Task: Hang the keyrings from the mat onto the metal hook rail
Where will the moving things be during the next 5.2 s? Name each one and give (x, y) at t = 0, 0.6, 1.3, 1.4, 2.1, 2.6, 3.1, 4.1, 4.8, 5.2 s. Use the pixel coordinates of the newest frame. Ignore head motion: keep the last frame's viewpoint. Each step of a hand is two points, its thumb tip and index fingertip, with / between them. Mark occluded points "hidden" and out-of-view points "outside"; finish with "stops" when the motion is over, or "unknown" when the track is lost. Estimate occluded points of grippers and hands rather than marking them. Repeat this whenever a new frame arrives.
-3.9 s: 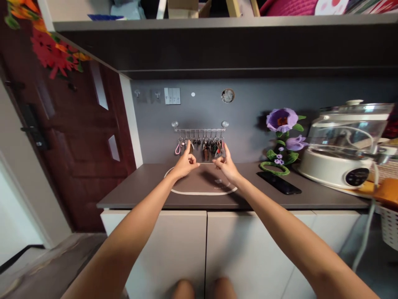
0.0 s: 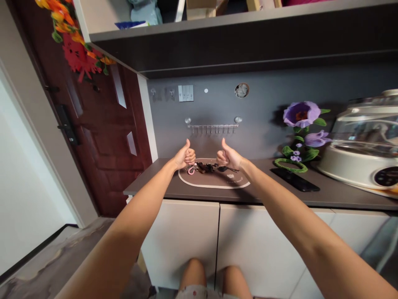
small silver key on ring: hidden hidden (189, 165) (189, 165) (189, 165) (189, 160) (190, 157) (192, 142) (190, 136) (191, 140)
left hand: (188, 141)/(187, 156) (186, 153)/(186, 168) (190, 152)/(191, 154) (190, 156)/(192, 157) (190, 163)/(190, 164) (190, 156)/(190, 156) (191, 152)/(190, 154) (184, 148)/(185, 151) stops
right hand: (223, 142)/(223, 159) (230, 153)/(229, 169) (199, 150)/(198, 150) (198, 153)/(197, 153) (197, 159)/(195, 159) (197, 160)/(195, 160) (194, 156)/(193, 154) (195, 139)/(194, 141) (193, 134)/(193, 133) (193, 138)/(193, 137)

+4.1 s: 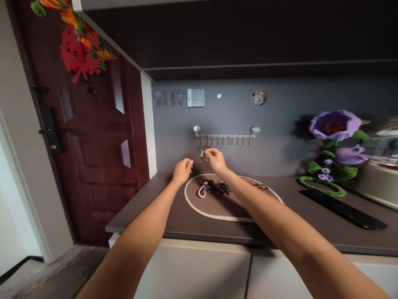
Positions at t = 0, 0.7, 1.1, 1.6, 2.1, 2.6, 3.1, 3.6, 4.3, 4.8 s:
keyring with pink loop strap: (202, 191) (202, 191) (202, 191) (202, 191) (202, 191) (202, 191) (200, 187) (199, 185) (201, 180) (206, 168)
left hand: (193, 162)/(192, 166) (191, 162)/(192, 166) (192, 164)/(193, 168) (198, 168)/(198, 167) (203, 183)/(204, 181) (204, 181)/(203, 182) (202, 171)/(200, 173) (202, 166)/(200, 168) (201, 163)/(201, 166) (198, 168)/(199, 172)
right hand: (206, 152)/(205, 153) (203, 145)/(202, 144) (203, 150)/(202, 149) (204, 159)/(205, 157) (209, 176)/(207, 176) (209, 178)/(206, 177) (208, 177)/(205, 176) (207, 172)/(204, 170) (207, 169)/(207, 170) (212, 158)/(213, 160)

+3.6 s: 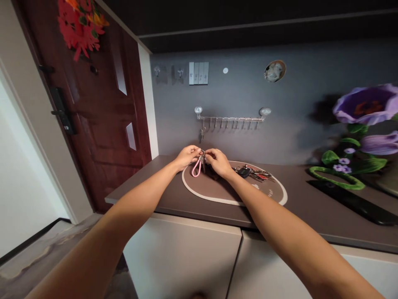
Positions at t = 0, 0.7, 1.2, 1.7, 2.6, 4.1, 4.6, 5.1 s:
keyring with pink loop strap: (197, 168) (199, 163) (205, 151) (204, 138) (205, 139) stops
left hand: (201, 149)/(200, 151) (200, 146)/(201, 150) (198, 151)/(198, 156) (198, 151)/(198, 157) (198, 151)/(199, 157) (200, 166)/(202, 166) (200, 163)/(200, 165) (203, 154)/(201, 158)
right hand: (207, 156)/(204, 154) (207, 152)/(206, 154) (212, 140)/(214, 143) (214, 129)/(213, 128) (212, 133)/(212, 132) (210, 162)/(206, 162) (208, 162)/(205, 163) (203, 161)/(205, 159)

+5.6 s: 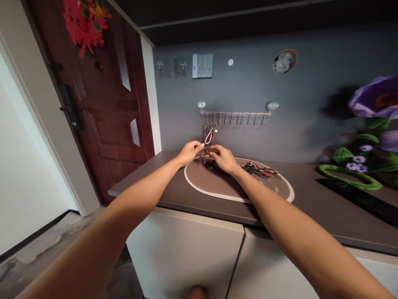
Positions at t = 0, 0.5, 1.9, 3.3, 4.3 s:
keyring with bronze charm: (207, 159) (208, 160) (221, 150) (220, 139) (222, 138)
left hand: (205, 144)/(203, 149) (205, 142)/(203, 148) (209, 155)/(209, 157) (208, 157)/(210, 158) (206, 166)/(205, 164)
right hand: (210, 153)/(208, 149) (207, 154)/(207, 153) (223, 139)/(224, 140) (222, 129)/(222, 129) (222, 156)/(219, 153)

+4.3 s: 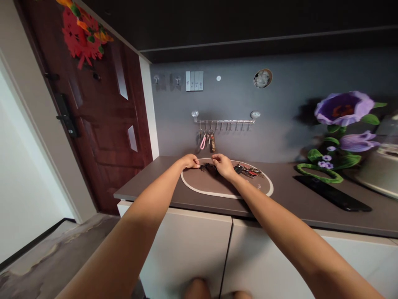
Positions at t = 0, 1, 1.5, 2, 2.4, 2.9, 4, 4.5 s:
black-headed key on ring: (203, 168) (203, 168) (204, 164) (207, 159) (208, 158) (210, 157) (218, 135) (216, 135)
left hand: (200, 169)/(199, 167) (201, 165)/(200, 166) (204, 157)/(205, 160) (206, 153)/(207, 155) (207, 152)/(208, 154) (209, 153)/(210, 153) (205, 159)/(207, 163) (205, 159)/(207, 162)
right hand: (214, 159)/(211, 157) (211, 163)/(207, 162) (211, 162)/(207, 158) (210, 156)/(207, 158) (211, 155)/(209, 157) (212, 154)/(213, 155) (220, 130)/(220, 130) (220, 130)/(220, 129)

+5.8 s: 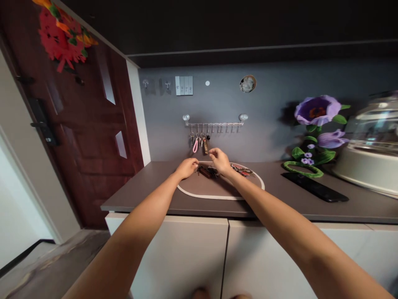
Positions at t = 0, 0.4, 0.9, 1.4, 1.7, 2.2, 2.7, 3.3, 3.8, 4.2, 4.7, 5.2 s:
black-headed key on ring: (201, 170) (201, 170) (201, 170) (201, 170) (198, 169) (200, 161) (201, 160) (202, 161) (207, 160) (212, 153) (214, 135) (213, 137)
left hand: (197, 165)/(199, 164) (196, 166)/(198, 169) (198, 167)/(203, 165) (198, 167)/(199, 167) (197, 165)/(198, 165) (196, 158)/(197, 158) (199, 157)/(199, 158) (202, 158)/(201, 158) (201, 159)/(200, 157) (201, 163)/(202, 165) stops
right hand: (211, 155)/(209, 152) (209, 163)/(205, 162) (209, 164)/(205, 162) (209, 164)/(205, 163) (208, 165)/(205, 163) (207, 163)/(204, 162) (205, 159)/(203, 160) (204, 159)/(203, 160) (209, 156)/(207, 157) (215, 147)/(213, 149) (217, 131)/(215, 131) (216, 132)/(215, 131)

